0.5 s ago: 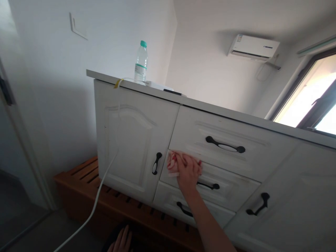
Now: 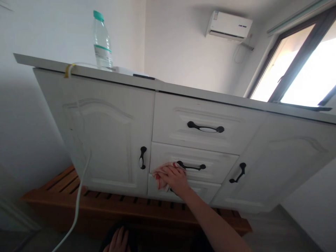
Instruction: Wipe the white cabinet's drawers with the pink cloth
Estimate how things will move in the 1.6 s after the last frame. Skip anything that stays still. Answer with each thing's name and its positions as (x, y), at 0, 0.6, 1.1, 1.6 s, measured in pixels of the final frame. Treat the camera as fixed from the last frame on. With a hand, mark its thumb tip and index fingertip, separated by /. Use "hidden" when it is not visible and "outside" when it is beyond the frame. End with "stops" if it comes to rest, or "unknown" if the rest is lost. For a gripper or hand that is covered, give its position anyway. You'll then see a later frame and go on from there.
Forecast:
pink cloth: (164, 176) (210, 191) (180, 199) (179, 233)
white drawer with black handle: (181, 191) (181, 191) (184, 193) (184, 211)
right hand: (163, 180)/(158, 175) (214, 197)/(208, 183) (185, 200)/(181, 192) (187, 233)/(180, 222)

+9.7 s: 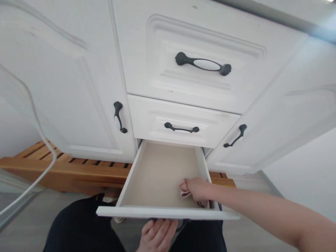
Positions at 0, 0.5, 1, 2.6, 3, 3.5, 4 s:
pink cloth: (187, 190) (157, 189) (137, 187) (216, 231) (214, 227) (204, 155) (164, 150)
white drawer with black handle: (168, 196) (171, 196) (170, 196) (173, 169) (174, 156) stops
left hand: (169, 233)/(177, 224) (172, 233)/(177, 223) (172, 229)/(177, 223) (170, 184)/(176, 175) (170, 166)/(176, 155) (144, 209)/(146, 193) (149, 235)/(154, 230)
right hand: (197, 198)/(186, 188) (153, 195)/(148, 180) (129, 193)/(127, 189) (213, 223)/(208, 221) (201, 221)/(198, 224) (197, 156)/(208, 146) (158, 155)/(160, 143)

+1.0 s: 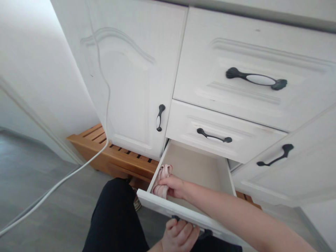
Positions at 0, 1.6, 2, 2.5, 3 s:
pink cloth: (163, 181) outside (241, 249) (232, 168) (190, 153)
white drawer with black handle: (192, 200) (195, 174) (196, 161) stops
left hand: (192, 233)/(198, 229) (191, 188)/(198, 180) (192, 170)/(199, 161) (162, 204)/(165, 190) (161, 232)/(166, 229)
right hand: (157, 184)/(154, 181) (240, 244)/(232, 240) (225, 236)/(221, 239) (223, 166)/(237, 159) (183, 156)/(188, 145)

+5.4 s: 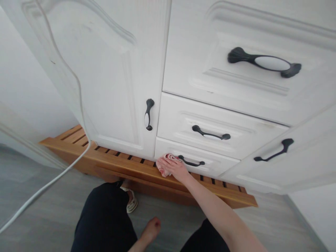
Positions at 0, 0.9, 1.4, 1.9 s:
pink cloth: (167, 165) (221, 192) (207, 251) (192, 251)
left hand: (156, 227)/(161, 227) (163, 229)/(165, 229) (183, 222)/(197, 225) (188, 250)/(194, 233)
right hand: (169, 168)/(160, 162) (223, 194)/(216, 186) (215, 248)/(208, 232) (190, 241)/(186, 225)

